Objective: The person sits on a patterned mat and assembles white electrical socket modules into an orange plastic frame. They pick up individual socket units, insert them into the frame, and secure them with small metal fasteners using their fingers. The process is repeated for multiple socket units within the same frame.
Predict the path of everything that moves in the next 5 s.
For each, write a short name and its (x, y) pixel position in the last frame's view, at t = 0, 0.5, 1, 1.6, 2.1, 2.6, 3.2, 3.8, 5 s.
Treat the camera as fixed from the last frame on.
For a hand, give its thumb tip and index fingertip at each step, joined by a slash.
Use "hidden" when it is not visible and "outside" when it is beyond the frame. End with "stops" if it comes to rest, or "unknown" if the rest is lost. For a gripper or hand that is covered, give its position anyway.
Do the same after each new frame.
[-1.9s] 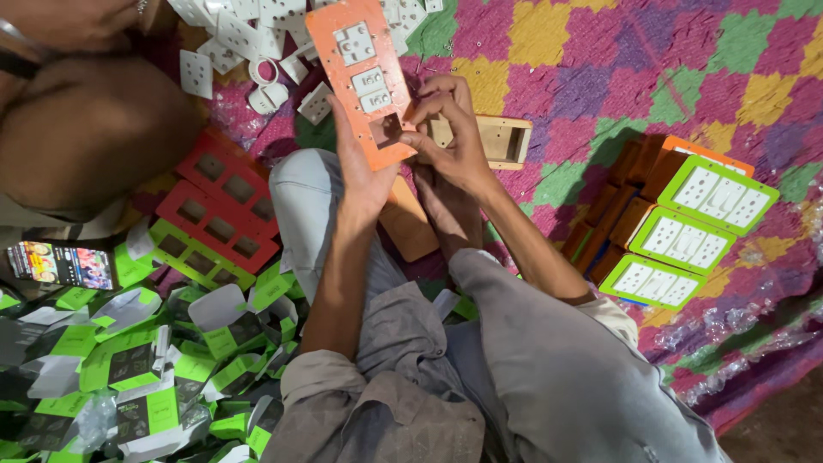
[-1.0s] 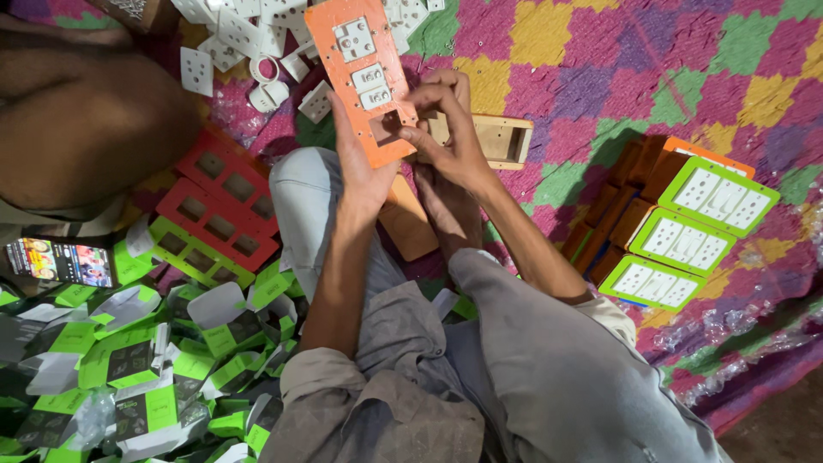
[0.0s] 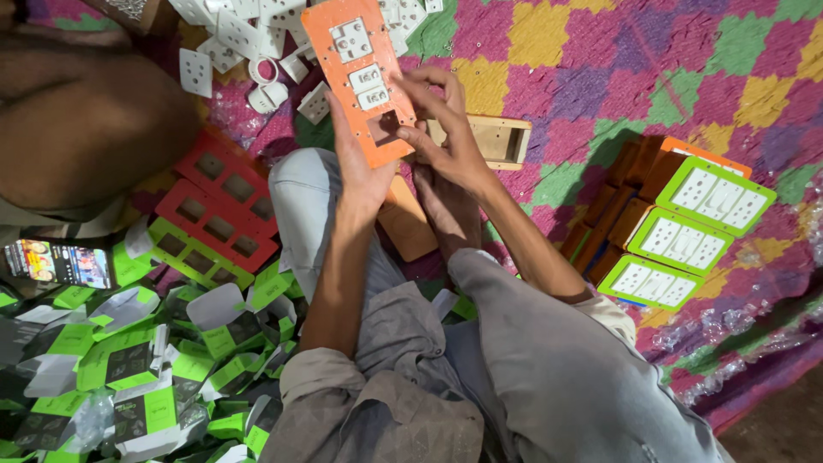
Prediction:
orange plastic switchboard frame: (359, 78) (361, 79) (361, 79) (362, 76) (371, 75) (441, 76) (426, 97) (424, 102) (447, 157)
left hand: (325, 99)/(373, 75) (325, 101)/(371, 75) (325, 99)/(371, 73) (326, 97)/(375, 74) (348, 95)/(381, 79) (409, 108)/(361, 66) (364, 98)/(382, 84) (358, 101)/(375, 100) (445, 144)/(438, 118)
right hand: (399, 136)/(400, 92) (398, 129)/(406, 100) (396, 133)/(407, 106) (399, 133)/(411, 102) (407, 122)/(427, 109) (484, 87)/(485, 68) (464, 117)/(477, 87) (464, 127)/(478, 94) (334, 86)/(312, 65)

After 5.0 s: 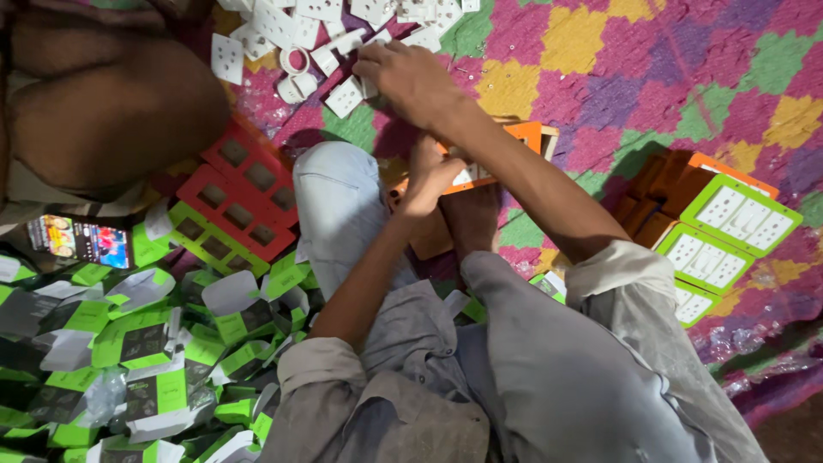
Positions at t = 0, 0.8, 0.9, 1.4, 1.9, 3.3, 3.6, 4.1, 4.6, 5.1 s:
orange plastic switchboard frame: (473, 162) (444, 156) (450, 159) (461, 102) (457, 89) (461, 114) (452, 108) (455, 97) (458, 103) (473, 117)
white switch module: hidden hidden hidden (527, 19) (498, 76) hidden hidden hidden hidden hidden
white socket module: hidden hidden hidden hidden hidden outside (516, 17) (528, 96) (530, 118) (515, 113)
left hand: (473, 149)/(467, 122) (463, 137)/(458, 119) (466, 138)/(460, 121) (443, 107)/(435, 99) (432, 100)/(422, 93) (450, 109)/(442, 103) (437, 104)/(431, 101) (434, 99)/(425, 96) (438, 104)/(430, 99) (457, 120)/(446, 111)

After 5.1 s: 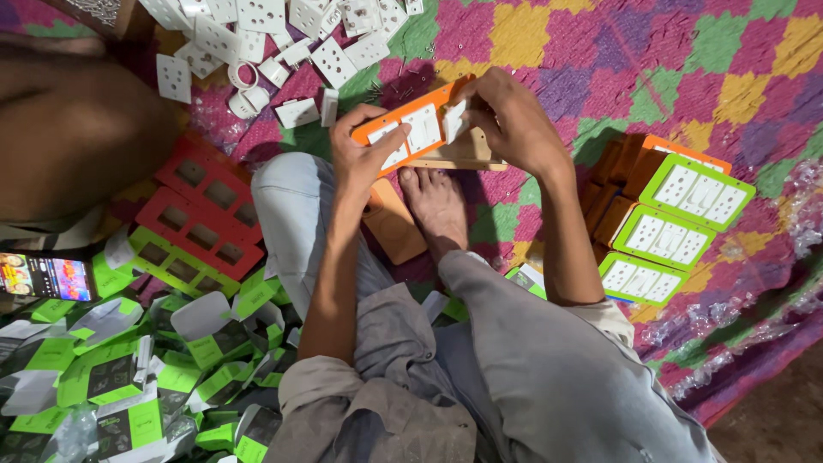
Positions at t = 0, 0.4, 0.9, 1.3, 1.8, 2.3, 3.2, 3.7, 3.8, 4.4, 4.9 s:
orange plastic switchboard frame: (418, 126) (411, 120) (477, 101) (477, 94) (473, 111) (506, 119) (512, 114) (512, 114) (510, 116) (521, 107) (527, 114)
white socket module: (457, 120) (451, 105) (514, 86) (514, 89) (492, 101) (528, 108) (538, 103) (538, 104) (536, 106) (546, 97) (549, 104)
left hand: (404, 130)/(392, 122) (400, 117)/(386, 110) (465, 97)/(451, 86) (494, 113)/(463, 63) (487, 128)/(480, 71) (516, 141)/(517, 76) (521, 136)/(521, 69) (525, 134)/(521, 71) (523, 137)/(517, 75) (545, 121)/(527, 68) (540, 136)/(537, 73)
right hand: (470, 117)/(464, 96) (451, 113)/(480, 62) (521, 87)/(537, 61) (520, 88)/(528, 71) (492, 106)/(510, 71) (529, 115)/(549, 75) (518, 46)/(523, 30) (501, 56)/(510, 45) (514, 55)/(523, 43) (571, 93)/(567, 85) (556, 95)/(559, 84)

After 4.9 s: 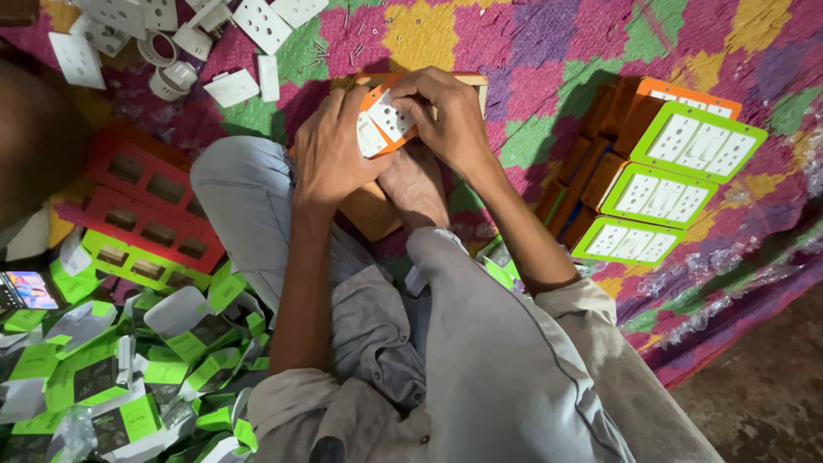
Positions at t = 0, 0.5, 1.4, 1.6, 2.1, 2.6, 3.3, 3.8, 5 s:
orange plastic switchboard frame: (366, 131) (372, 131) (368, 130) (366, 131) (365, 132) (370, 125) (281, 87) (260, 82) (338, 96)
white socket module: (392, 117) (397, 117) (394, 119) (392, 119) (388, 119) (398, 107) (274, 52) (243, 41) (330, 55)
left hand: (394, 152)/(368, 82) (403, 146)/(373, 89) (398, 145)/(369, 85) (396, 144)/(370, 88) (393, 154)/(365, 92) (393, 146)/(372, 81) (284, 89)/(258, 48) (217, 90)/(266, 47) (294, 90)/(350, 59)
right hand: (398, 106)/(398, 93) (409, 103)/(407, 92) (393, 114)/(392, 100) (398, 116)/(392, 102) (388, 111)/(389, 94) (400, 88)/(409, 63) (428, 39)/(426, 25) (374, 37)/(374, 28) (365, 57)/(357, 42)

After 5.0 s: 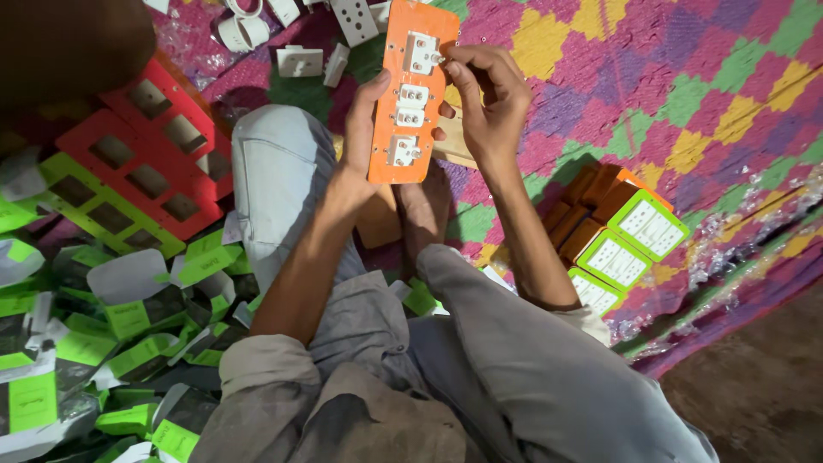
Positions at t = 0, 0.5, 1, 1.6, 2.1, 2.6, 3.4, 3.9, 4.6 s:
orange plastic switchboard frame: (413, 93) (423, 106) (431, 105) (434, 106) (437, 106) (433, 107) (425, 103) stops
white socket module: (422, 54) (434, 69) (442, 68) (445, 67) (448, 68) (444, 66) (433, 62) (432, 58) (431, 55)
left hand: (380, 72)/(432, 65) (393, 85)/(443, 86) (402, 83)/(450, 83) (404, 82)/(454, 81) (405, 83)/(458, 84) (398, 84)/(452, 81) (384, 82)/(439, 75) stops
right hand: (453, 67)/(451, 52) (456, 80)/(455, 70) (466, 73)/(470, 72) (467, 78)/(473, 71) (468, 84)/(471, 69) (461, 91)/(469, 73) (461, 122)/(459, 88) (470, 120)/(459, 85) (478, 100)/(474, 83)

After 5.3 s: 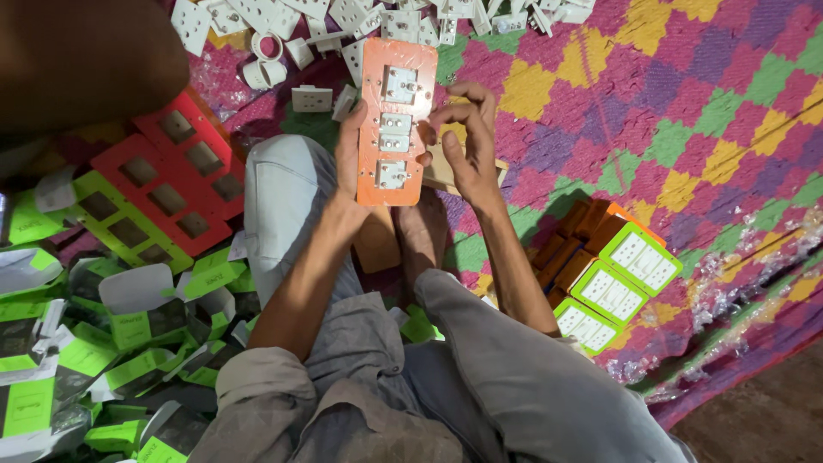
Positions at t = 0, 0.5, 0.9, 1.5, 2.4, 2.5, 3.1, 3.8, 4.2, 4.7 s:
orange plastic switchboard frame: (395, 123) (400, 125) (410, 128) (401, 141) stops
white socket module: (400, 85) (407, 88) (408, 93) (398, 112) (399, 115) (399, 117) (407, 118) (407, 119) stops
left hand: (358, 104)/(408, 97) (364, 106)/(416, 103) (432, 122)/(389, 82) (408, 112)/(391, 82) (412, 109)/(393, 86) (414, 109)/(395, 86) (420, 118)/(402, 96) (418, 121)/(402, 102) (415, 124)/(398, 109) (421, 127)/(404, 113)
right hand: (446, 131)/(432, 109) (441, 135)/(434, 96) (429, 138)/(433, 96) (457, 129)/(449, 114) (441, 98)/(440, 92) (441, 98)/(440, 90) (438, 101)/(444, 82) (450, 103)/(454, 98) (438, 129)/(434, 119) (433, 131)/(434, 126)

